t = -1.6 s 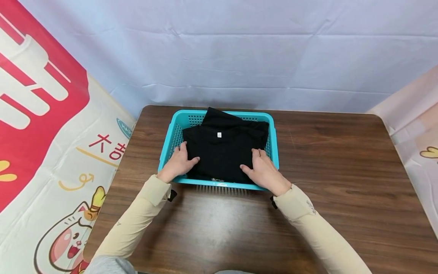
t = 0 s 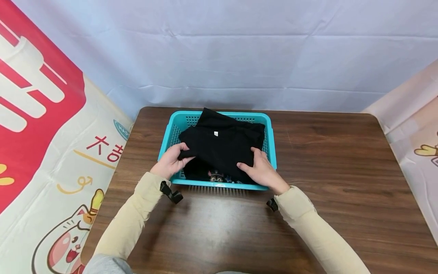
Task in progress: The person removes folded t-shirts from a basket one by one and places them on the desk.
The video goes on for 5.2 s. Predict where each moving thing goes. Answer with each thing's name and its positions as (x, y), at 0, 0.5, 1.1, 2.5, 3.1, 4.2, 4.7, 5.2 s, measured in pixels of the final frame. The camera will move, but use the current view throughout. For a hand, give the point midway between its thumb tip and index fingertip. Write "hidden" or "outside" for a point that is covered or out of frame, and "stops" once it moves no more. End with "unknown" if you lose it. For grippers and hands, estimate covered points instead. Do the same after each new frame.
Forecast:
plain black folded t-shirt: (220, 146) (218, 145) (216, 151) (219, 155) (218, 160) (222, 160) (228, 159) (235, 157)
left hand: (192, 147) (186, 143) (185, 144) (200, 143) (197, 151) (201, 148) (204, 147) (207, 148)
right hand: (251, 155) (249, 157) (252, 150) (249, 150) (249, 154) (260, 147) (267, 144) (277, 140)

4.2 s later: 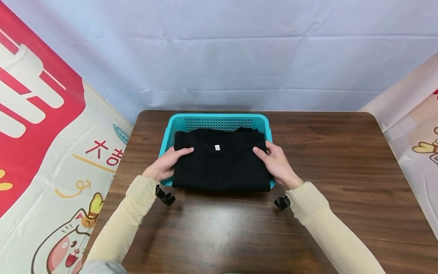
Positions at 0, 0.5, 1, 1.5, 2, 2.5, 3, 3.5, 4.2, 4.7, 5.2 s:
plain black folded t-shirt: (221, 161) (226, 160) (233, 159) (238, 156) (247, 159) (256, 160) (269, 159) (280, 159) (296, 158) (305, 159) (315, 160)
left hand: (200, 150) (202, 149) (205, 149) (210, 150) (217, 146) (227, 144) (238, 143) (249, 140) (263, 139) (274, 141) (283, 146)
right hand: (258, 148) (265, 144) (274, 140) (280, 138) (287, 139) (297, 140) (309, 143) (323, 142) (338, 141) (348, 142) (354, 145)

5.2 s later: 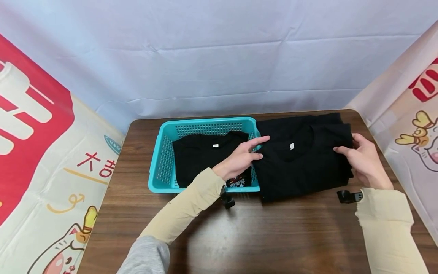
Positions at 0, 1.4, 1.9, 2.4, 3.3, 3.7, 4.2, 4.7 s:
plain black folded t-shirt: (303, 158) (313, 163) (312, 164) (309, 163) stops
left hand: (271, 146) (286, 152) (288, 152) (277, 145) (214, 155) (199, 156) (193, 156) (187, 160)

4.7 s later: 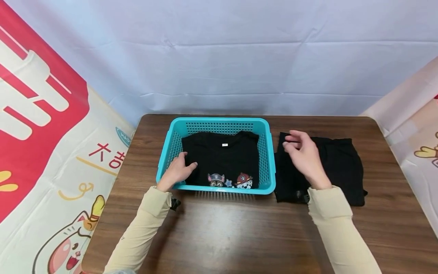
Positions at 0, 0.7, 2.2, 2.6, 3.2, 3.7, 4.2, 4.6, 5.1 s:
right hand: (292, 136) (250, 158) (247, 161) unknown

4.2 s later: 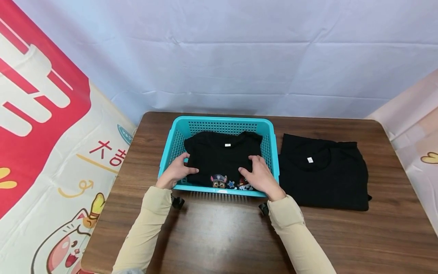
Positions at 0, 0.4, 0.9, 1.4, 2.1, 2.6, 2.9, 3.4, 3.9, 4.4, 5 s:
black folded t-shirt with cartoon puppy print: (223, 161) (223, 161) (223, 159) (222, 154) (220, 151) (220, 159) (220, 160) (220, 162) stops
left hand: (200, 163) (203, 164) (199, 159) (200, 146) (190, 151) (192, 154) (190, 153) (196, 154) (200, 159) stops

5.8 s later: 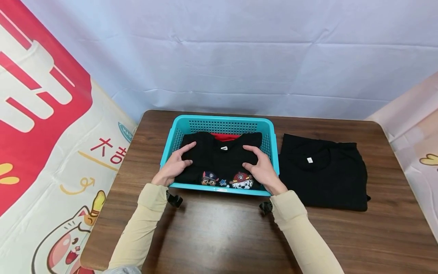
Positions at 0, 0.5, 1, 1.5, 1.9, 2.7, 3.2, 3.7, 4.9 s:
black folded t-shirt with cartoon puppy print: (220, 161) (221, 158) (222, 156) (222, 156) (223, 159) (226, 171) (228, 170) (229, 173) (233, 202)
left hand: (200, 152) (201, 147) (199, 144) (195, 144) (195, 147) (201, 160) (198, 158) (196, 161) (200, 179)
right hand: (248, 155) (250, 151) (252, 148) (256, 146) (256, 148) (261, 152) (266, 156) (268, 158) (270, 174)

